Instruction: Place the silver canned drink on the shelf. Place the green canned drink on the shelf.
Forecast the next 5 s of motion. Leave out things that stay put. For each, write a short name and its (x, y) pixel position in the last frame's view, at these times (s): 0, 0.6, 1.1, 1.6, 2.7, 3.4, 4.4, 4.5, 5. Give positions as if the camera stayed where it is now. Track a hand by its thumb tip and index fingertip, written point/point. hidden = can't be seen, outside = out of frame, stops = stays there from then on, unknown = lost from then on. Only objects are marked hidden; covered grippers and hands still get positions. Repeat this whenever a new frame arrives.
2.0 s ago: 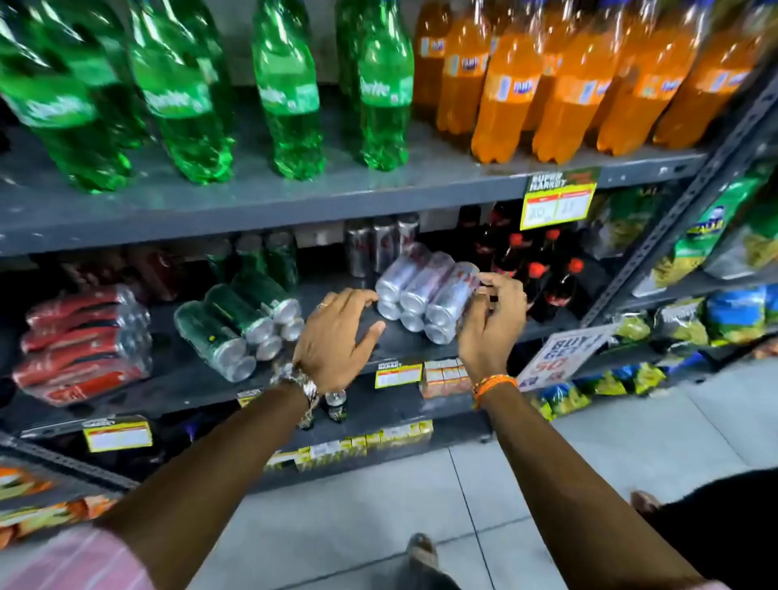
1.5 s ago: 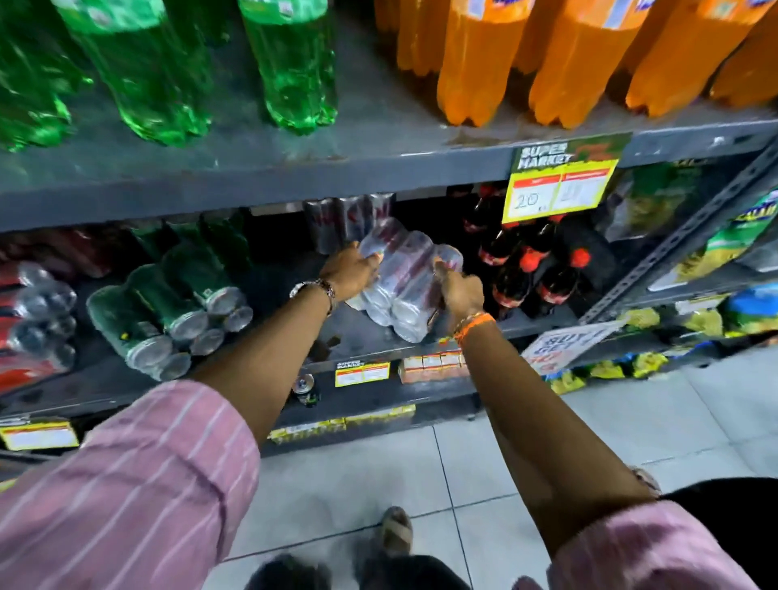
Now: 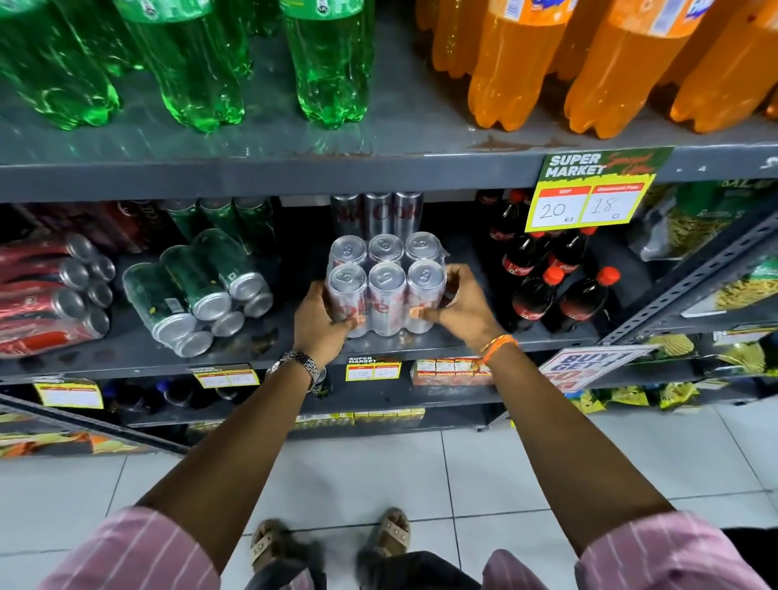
six-pack of green cans: (198, 293) (198, 293) (198, 293) (198, 293) (198, 293) (198, 291) (199, 272) (201, 275) (197, 291)
left hand: (361, 322)/(338, 293) (380, 292)/(364, 282) (356, 232)/(360, 241) (383, 298)/(397, 294) (336, 262)/(342, 249) (141, 302)/(141, 305) (148, 277)/(130, 265) (146, 295)/(130, 273) (138, 326)/(115, 304)
right hand: (412, 312)/(435, 280) (430, 247)/(417, 240) (418, 277)/(417, 283) (379, 223)/(378, 220) (418, 279)/(428, 278) (221, 273)/(247, 255) (203, 272)/(233, 259) (208, 291)/(241, 263) (239, 267)/(249, 269)

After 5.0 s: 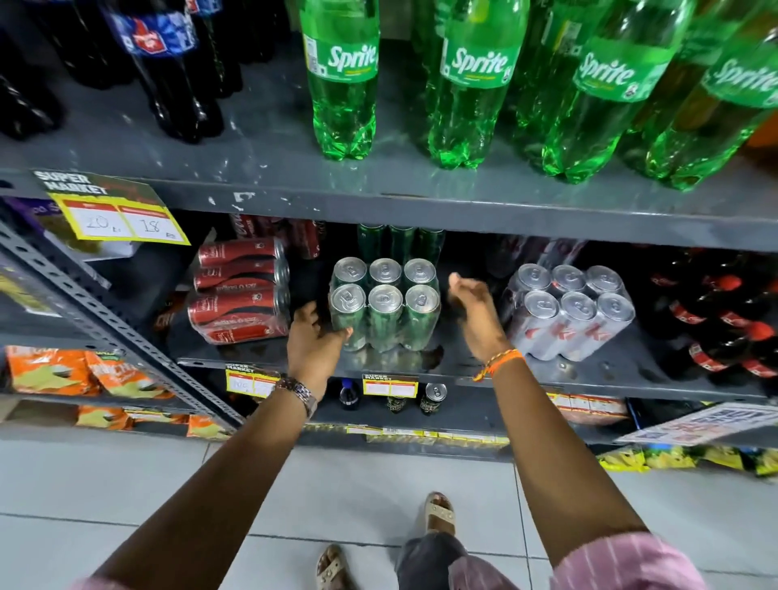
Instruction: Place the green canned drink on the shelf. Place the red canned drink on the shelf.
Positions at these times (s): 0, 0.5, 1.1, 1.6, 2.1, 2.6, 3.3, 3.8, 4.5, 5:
six-pack of red cans: (239, 292) (239, 292) (239, 292) (239, 292) (239, 292) (239, 292) (244, 292) (259, 297) (259, 286) (262, 287)
left hand: (353, 331)/(323, 308) (370, 296)/(360, 291) (371, 276)/(357, 268) (418, 325)/(369, 317) (362, 288)/(335, 270) (342, 283)/(330, 268) (209, 315)/(197, 304) (238, 240)/(240, 236) (221, 235)/(217, 226) (206, 302)/(191, 286)
right hand: (441, 287)/(449, 289) (421, 275)/(415, 271) (424, 276)/(417, 273) (396, 260)/(393, 250) (429, 287)/(433, 283) (434, 289)/(446, 278) (256, 307)/(264, 316) (257, 295)/(265, 311) (243, 260)/(279, 271) (252, 306)/(270, 263)

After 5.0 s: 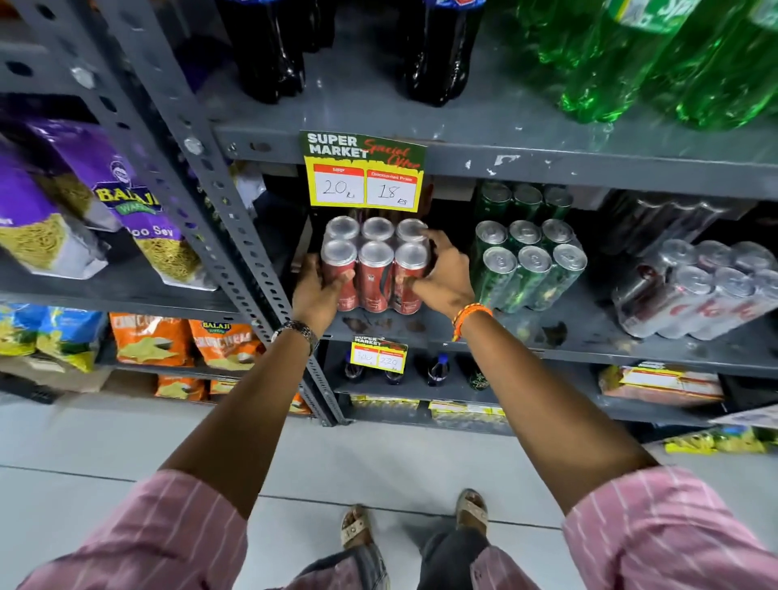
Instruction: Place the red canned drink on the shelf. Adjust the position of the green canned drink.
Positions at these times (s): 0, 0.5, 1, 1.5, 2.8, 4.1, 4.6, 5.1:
six-pack of red cans: (376, 263) (375, 266) (375, 271) (376, 271) (370, 258) (368, 280) (361, 280) (361, 280)
left hand: (353, 276)/(326, 259) (365, 279)/(351, 279) (358, 224)/(377, 236) (349, 227)/(361, 239) (341, 245)/(347, 256) (340, 310)/(327, 297) (494, 293)/(463, 272) (501, 280)/(472, 276)
right hand: (402, 279)/(414, 237) (414, 217)/(422, 211) (423, 257)/(416, 255) (420, 237)/(411, 240) (400, 274)/(408, 268) (403, 301)/(416, 293) (559, 293)/(586, 273) (570, 292)/(575, 285)

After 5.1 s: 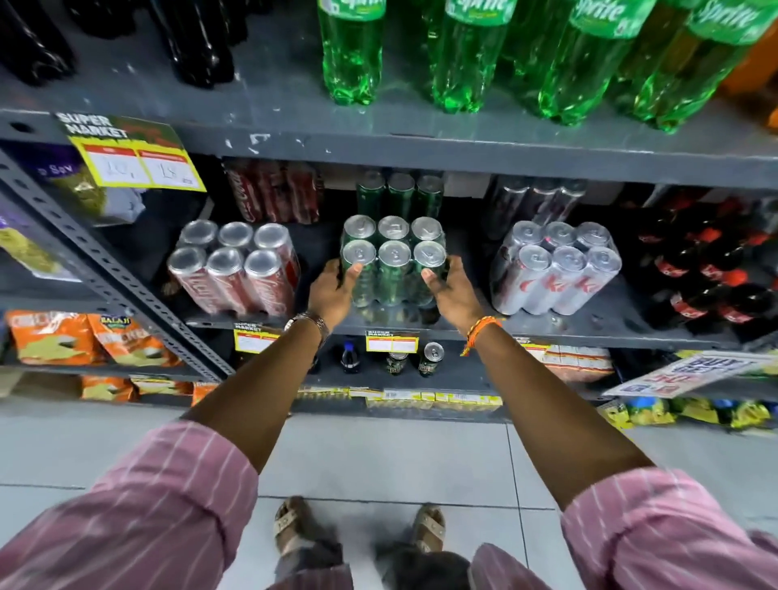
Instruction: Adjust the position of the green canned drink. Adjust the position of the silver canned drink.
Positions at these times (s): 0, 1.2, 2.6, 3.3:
six-pack of green cans: (393, 260) (395, 274) (410, 276) (410, 276)
left hand: (357, 261)/(342, 260) (355, 276)/(348, 283) (525, 293)/(509, 294) (542, 287)/(515, 284)
right hand: (425, 272)/(432, 265) (428, 289)/(440, 279) (597, 287)/(602, 280) (596, 292)/(602, 281)

